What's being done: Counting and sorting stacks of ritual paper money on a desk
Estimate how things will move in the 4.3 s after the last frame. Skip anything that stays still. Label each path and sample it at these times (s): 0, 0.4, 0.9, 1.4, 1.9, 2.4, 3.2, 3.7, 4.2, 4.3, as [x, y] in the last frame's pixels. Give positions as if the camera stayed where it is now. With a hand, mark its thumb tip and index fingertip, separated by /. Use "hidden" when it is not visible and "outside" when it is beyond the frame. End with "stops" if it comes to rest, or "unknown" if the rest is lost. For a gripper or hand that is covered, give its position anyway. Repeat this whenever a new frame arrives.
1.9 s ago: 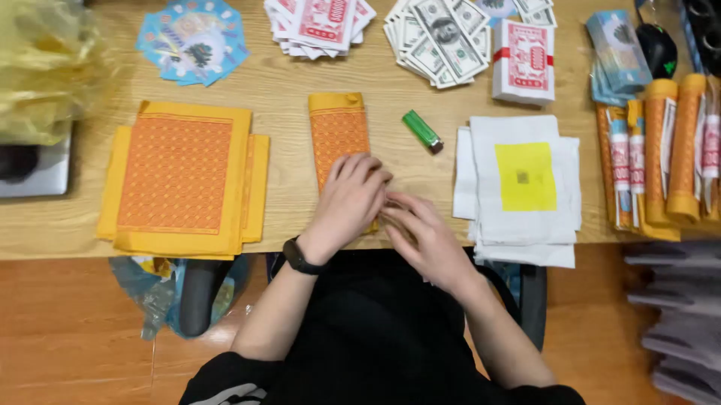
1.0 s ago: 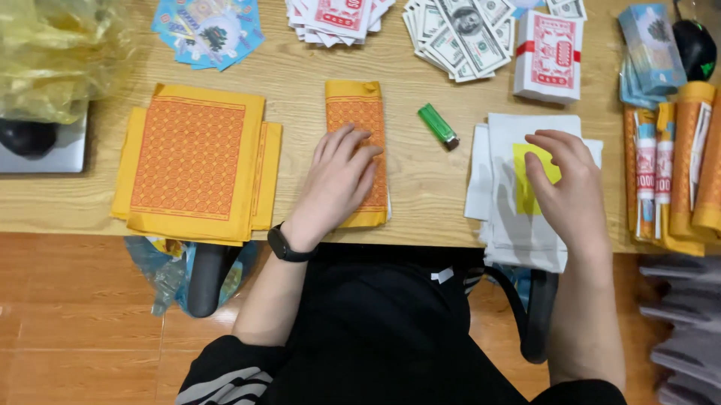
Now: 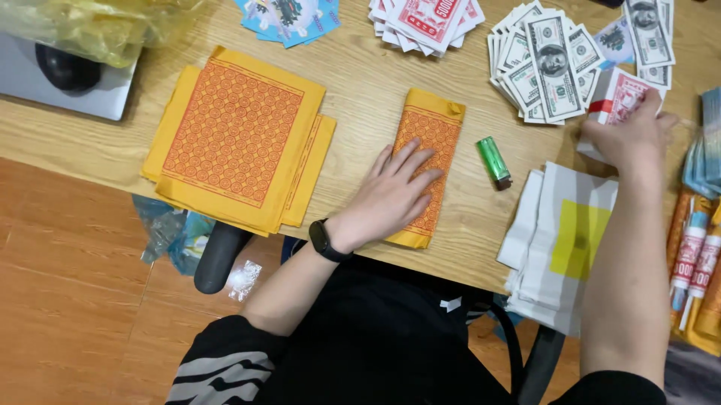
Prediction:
red-banded stack of red and white paper money: [622, 108] [642, 120] [650, 123] stops
thick bundle of blue paper money packs: [713, 129] [713, 129] outside outside [641, 100] [404, 184] [373, 163] [409, 190] [463, 244] [476, 248]
left hand: [428, 197]/[438, 172] [439, 198]/[450, 174] [443, 198]/[453, 174] [443, 198]/[454, 173] [461, 206]/[474, 174] [433, 197]/[454, 184] [394, 160]/[415, 154] [400, 172]/[461, 177] [497, 276]/[491, 237] [501, 289]/[498, 233]
right hand: [583, 129]/[651, 91] [636, 122]/[692, 114] [719, 143]/outside [715, 144]/outside [626, 170]/[682, 110] [461, 271]/[474, 250] [466, 296]/[467, 290] [675, 193]/[690, 187] [495, 274]/[534, 207] [505, 273]/[538, 213]

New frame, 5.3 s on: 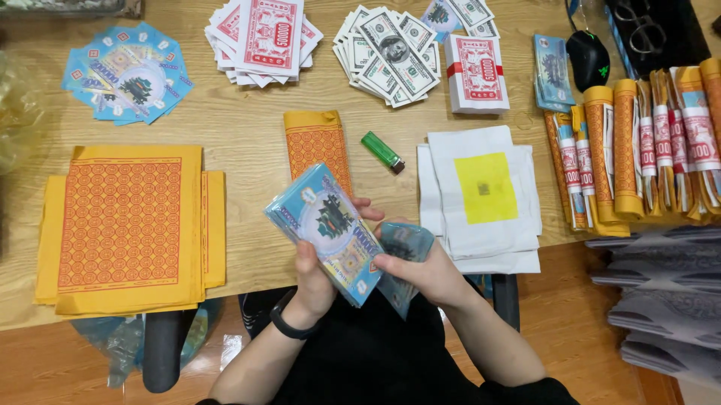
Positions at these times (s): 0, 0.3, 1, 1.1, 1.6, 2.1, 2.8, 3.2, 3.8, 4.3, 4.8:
thick bundle of blue paper money packs: [329, 233] [534, 67] stops
thin pack of blue paper money: [403, 261] [605, 124] [514, 159] [459, 219] [422, 213] [407, 259] [408, 283] [410, 276] [393, 284] [411, 282] [410, 278]
left hand: [295, 243]/[358, 197] [333, 223]/[360, 199] [363, 224]/[373, 207] [382, 243]/[386, 209] [392, 252]/[391, 228] [378, 245]/[376, 231] [400, 260]/[399, 231] [398, 265]/[394, 234] [377, 255]/[378, 244] [273, 200]/[292, 201] [382, 250]/[382, 222]
right hand: [376, 262]/[377, 233] [588, 91]/[621, 86] [531, 106]/[518, 89] [469, 163]/[465, 144] [482, 172]/[502, 182] [429, 257]/[415, 242] [398, 275]/[387, 261] [405, 264]/[389, 251] [390, 272]/[397, 281] [409, 269]/[435, 285] [406, 262]/[406, 268]

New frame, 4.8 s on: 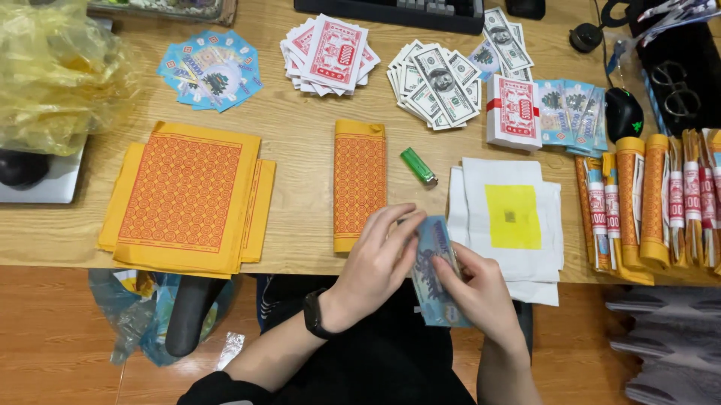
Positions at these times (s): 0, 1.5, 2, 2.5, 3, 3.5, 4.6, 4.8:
thin pack of blue paper money: [437, 272] [434, 241] [449, 231] [459, 222] [452, 226] [458, 235] [357, 220] [382, 239]
clear plastic sleeve: hidden [441, 246] [462, 237] [472, 225] [463, 229] [469, 236] [579, 213] hidden
left hand: [417, 239]/[421, 213] [378, 210]/[375, 204] [386, 224]/[395, 219] [382, 214]/[375, 188] [392, 215]/[392, 190] [402, 227]/[408, 220] [332, 197]/[332, 196] [373, 225]/[366, 226]
right hand: [433, 261]/[432, 267] [469, 265]/[477, 246] [499, 243]/[511, 220] [527, 228]/[533, 233] [519, 232]/[526, 237] [534, 234]/[534, 233] [572, 233]/[600, 218] [513, 259]/[513, 238]

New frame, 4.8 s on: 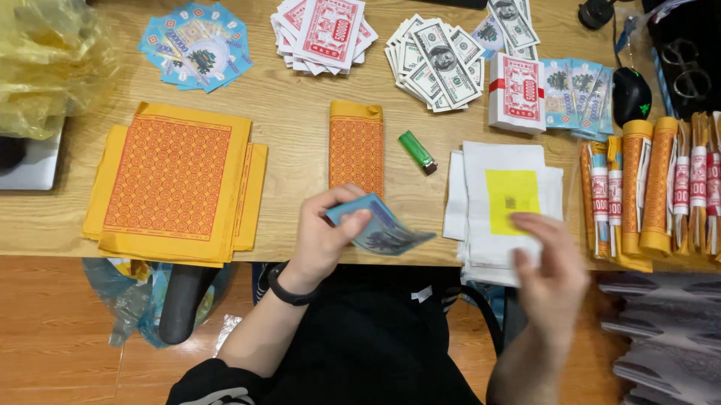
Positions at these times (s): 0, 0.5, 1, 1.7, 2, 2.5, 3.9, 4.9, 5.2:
thin pack of blue paper money: [379, 227] [374, 210] [396, 229] [362, 209] [357, 206] [355, 203] [334, 179] [286, 171] [274, 154]
few blue paper money notes: hidden hidden hidden [424, 225] [420, 216] [420, 213] [390, 172] [272, 17] [184, 23]
left hand: [369, 213]/[361, 214] [394, 216]/[395, 177] [408, 215]/[417, 217] [401, 206]/[389, 187] [397, 209]/[383, 185] [392, 208]/[378, 191] [368, 196]/[346, 158] [286, 145]/[291, 131] [269, 129]/[292, 130]
right hand: [514, 248]/[515, 227] [373, 240]/[378, 201] [395, 240]/[411, 197] [412, 229]/[433, 201] [405, 218]/[430, 189] [411, 214]/[426, 201] [386, 182]/[388, 171] [324, 10]/[330, 13] [228, 10]/[231, 12]

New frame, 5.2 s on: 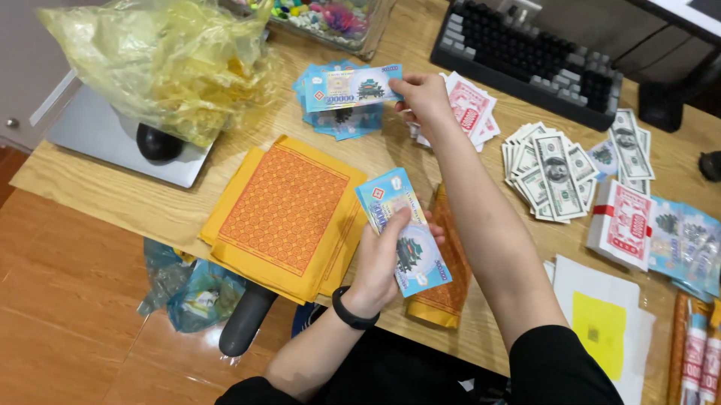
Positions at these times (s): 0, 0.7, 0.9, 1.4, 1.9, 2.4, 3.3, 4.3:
thin pack of blue paper money: [403, 232] [412, 245] [432, 265] [429, 268] [429, 268] [427, 269] [446, 271] [313, 209]
few blue paper money notes: hidden hidden [461, 276] [482, 300] [530, 289] [482, 289] [495, 271] [402, 115]
left hand: [408, 209]/[425, 214] [439, 224]/[428, 217] [451, 244]/[448, 244] [476, 275]/[462, 254] [460, 256]/[454, 246] [483, 278]/[460, 254] [467, 256]/[469, 257] [319, 189]/[316, 180]
right hand: [389, 83]/[390, 85] [431, 249]/[435, 206] [453, 259]/[463, 243] [479, 283]/[484, 271] [535, 269]/[537, 268] [470, 276]/[482, 257] [497, 270]/[495, 246] [406, 146]/[408, 145]

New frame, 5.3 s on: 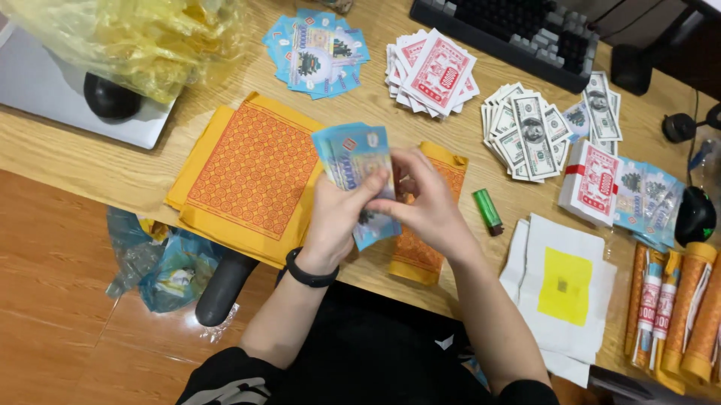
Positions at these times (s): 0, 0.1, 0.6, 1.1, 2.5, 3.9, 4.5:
thin pack of blue paper money: [360, 185] [381, 202] [387, 200] [392, 205] [418, 207] [359, 185] [328, 160]
few blue paper money notes: hidden [404, 182] [438, 203] [476, 219] [452, 227] [407, 91] [315, 44]
left hand: [384, 164]/[373, 158] [409, 175]/[408, 176] [433, 198]/[418, 191] [420, 187]/[412, 192] [446, 214]/[434, 204] [371, 168]/[378, 163] [349, 143]/[348, 145]
right hand: [367, 201]/[380, 150] [401, 192]/[412, 166] [431, 213]/[446, 189] [479, 209]/[497, 193] [466, 212]/[479, 204] [442, 106]/[441, 100] [347, 39]/[356, 54]

